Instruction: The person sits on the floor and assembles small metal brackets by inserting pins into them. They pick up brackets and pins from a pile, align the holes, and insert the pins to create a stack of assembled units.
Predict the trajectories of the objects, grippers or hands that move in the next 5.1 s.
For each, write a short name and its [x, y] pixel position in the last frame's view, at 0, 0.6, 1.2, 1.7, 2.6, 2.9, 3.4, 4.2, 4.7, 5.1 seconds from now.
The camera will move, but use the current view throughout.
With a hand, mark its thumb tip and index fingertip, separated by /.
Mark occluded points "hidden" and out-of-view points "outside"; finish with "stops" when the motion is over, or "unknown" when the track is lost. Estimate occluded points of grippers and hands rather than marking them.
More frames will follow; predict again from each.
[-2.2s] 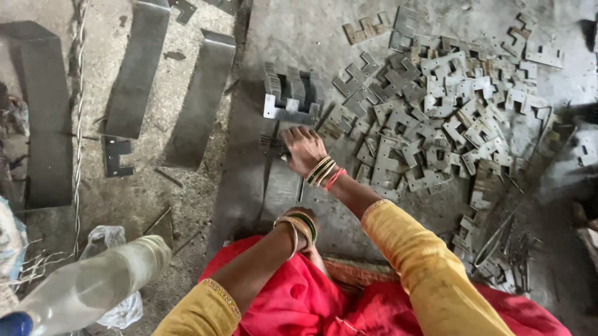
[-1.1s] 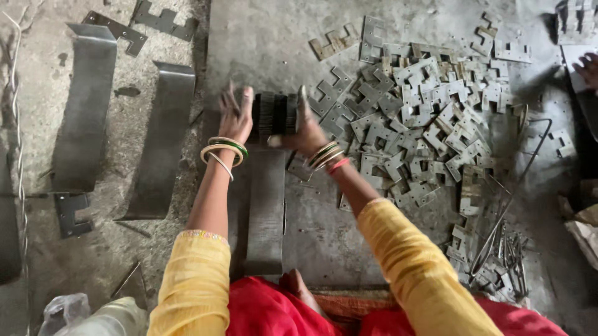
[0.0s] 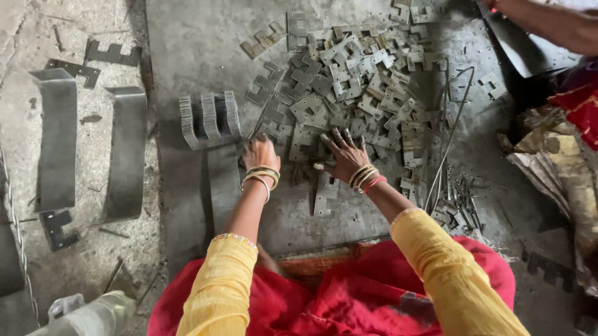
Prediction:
bunch of E-shaped metal plates: hidden [266, 139] [284, 185] [289, 188] [293, 193] [289, 187] [270, 184] [283, 185] [275, 179] [283, 180]
left hand: [275, 154]/[263, 136] [266, 150]/[266, 153] [289, 177]/[275, 164] [282, 172]/[280, 169] [276, 176]/[300, 178] [268, 172]/[284, 171] [237, 174]/[274, 166] [255, 167]/[259, 164] [252, 165]/[265, 167] [253, 166]/[278, 166]
right hand: [322, 165]/[327, 133] [378, 164]/[370, 149] [342, 160]/[345, 145] [324, 199]/[339, 172] [352, 172]/[374, 163] [336, 169]/[341, 163] [327, 180]/[323, 175] [315, 183]/[306, 163] [321, 183]/[315, 167] [343, 142]/[354, 128]

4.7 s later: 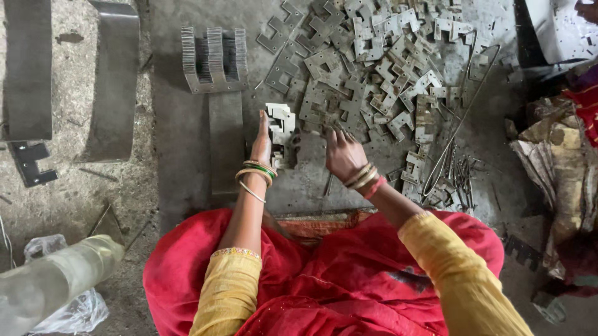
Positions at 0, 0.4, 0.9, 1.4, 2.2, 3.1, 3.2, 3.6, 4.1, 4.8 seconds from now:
bunch of E-shaped metal plates: [281, 134] [289, 137] [283, 129] [275, 121] [297, 137] [276, 125] [277, 127] [276, 129] [274, 128] [284, 129]
left hand: [260, 114]/[270, 120] [260, 115]/[284, 121] [253, 116]/[260, 116] [244, 119]/[252, 116] [256, 112]/[271, 106] [240, 115]/[254, 112] [240, 117]/[254, 113] [238, 119]/[263, 110] [238, 117]/[268, 108] [250, 113]/[262, 107]
right hand: [330, 145]/[326, 127] [355, 104]/[370, 91] [323, 116]/[333, 94] [324, 128]/[329, 127] [118, 146]/[72, 118] [324, 118]/[310, 100] [323, 117]/[310, 98] [326, 122]/[313, 83] [335, 121]/[317, 86] [331, 123]/[323, 115]

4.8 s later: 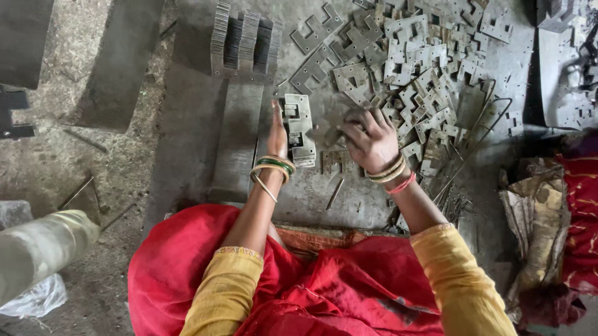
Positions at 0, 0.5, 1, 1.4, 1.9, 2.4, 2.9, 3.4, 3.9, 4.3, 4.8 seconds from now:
bunch of E-shaped metal plates: [299, 130] [313, 137] [304, 129] [308, 138] [313, 137] [317, 134] [317, 137] [319, 140] [312, 141] [312, 135] [310, 135]
left hand: [272, 106]/[279, 102] [285, 112]/[283, 105] [279, 101]/[312, 111] [287, 109]/[306, 114] [303, 109]/[315, 115] [306, 106]/[318, 112] [307, 111]/[310, 114] [322, 127]/[315, 124] [316, 124]/[299, 121] [310, 116]/[306, 112] [297, 108]/[296, 105]
right hand: [350, 135]/[345, 125] [344, 174]/[338, 143] [351, 151]/[347, 133] [359, 136]/[353, 111] [424, 155]/[435, 153] [461, 149]/[467, 148] [446, 122]/[448, 117] [400, 152]/[400, 140] [379, 109]/[377, 85] [384, 110]/[384, 90] [338, 129]/[334, 105]

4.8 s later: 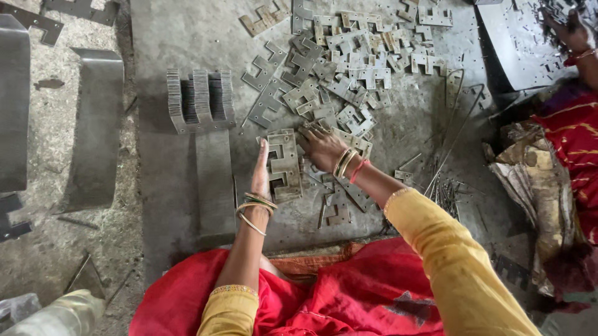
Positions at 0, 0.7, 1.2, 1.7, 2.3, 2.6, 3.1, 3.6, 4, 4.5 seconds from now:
bunch of E-shaped metal plates: [283, 165] [276, 166] [281, 164] [279, 164] [277, 166] [275, 166] stops
left hand: [262, 146]/[265, 141] [254, 148]/[253, 141] [271, 151]/[272, 151] [271, 150]/[271, 148] [264, 148]/[276, 149] [257, 146]/[264, 143] [243, 145]/[246, 143] [251, 147]/[257, 147] [252, 148]/[261, 150] [252, 151]/[263, 150]
right hand: [308, 153]/[296, 133] [352, 152]/[350, 131] [332, 149]/[332, 133] [326, 149]/[322, 135] [332, 130]/[335, 115] [317, 153]/[325, 131] [309, 147]/[318, 134] [314, 132]/[326, 111] [311, 126]/[317, 117] [359, 196]/[359, 182]

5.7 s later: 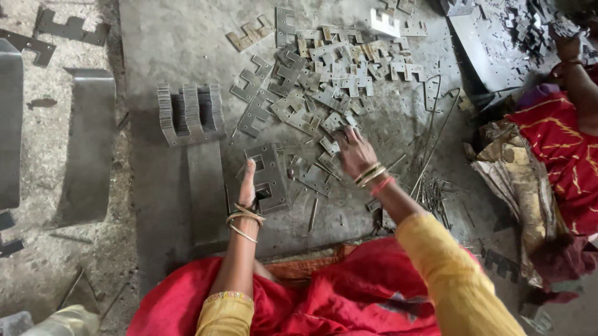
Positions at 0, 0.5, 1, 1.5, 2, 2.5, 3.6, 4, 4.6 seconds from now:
left hand: [250, 159]/[262, 158] [254, 162]/[263, 162] [253, 158]/[267, 158] [252, 157]/[267, 157] [260, 162]/[267, 161] [250, 161]/[259, 161] [247, 158]/[269, 158] [252, 159]/[277, 162] [251, 158]/[276, 161]
right hand: [337, 153]/[329, 132] [331, 149]/[322, 135] [338, 119]/[340, 109] [324, 160]/[336, 141] [339, 135]/[340, 130] [312, 165]/[320, 157] [349, 173]/[337, 163] [338, 164]/[322, 152] [350, 184]/[341, 164]

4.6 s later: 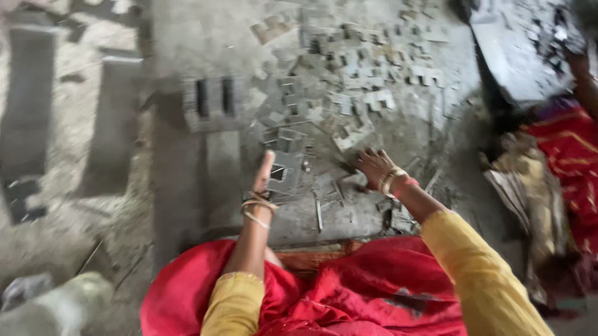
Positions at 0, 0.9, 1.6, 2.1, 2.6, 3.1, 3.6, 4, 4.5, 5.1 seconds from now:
upright stack of E-shaped metal plates: [211, 103] [211, 103] [211, 103] [211, 103] [211, 103] [208, 95] [203, 112] stops
bunch of E-shaped metal plates: [285, 166] [281, 169] [279, 149] [226, 143] [204, 133] [208, 127] hidden hidden hidden hidden
left hand: [269, 150]/[292, 156] [263, 151]/[286, 156] [262, 138]/[273, 141] [220, 166]/[214, 138] [194, 160]/[161, 102] [196, 146]/[162, 101] [281, 172]/[267, 147] [295, 186]/[303, 182] [288, 202]/[305, 195] [298, 202]/[314, 197]
right hand: [362, 184]/[355, 164] [365, 184]/[358, 165] [303, 146]/[304, 136] [220, 164]/[239, 113] [220, 152]/[233, 112] [210, 143]/[241, 100] [274, 101]/[285, 69] [308, 151]/[317, 120] [317, 156]/[340, 147] [342, 143]/[330, 127]

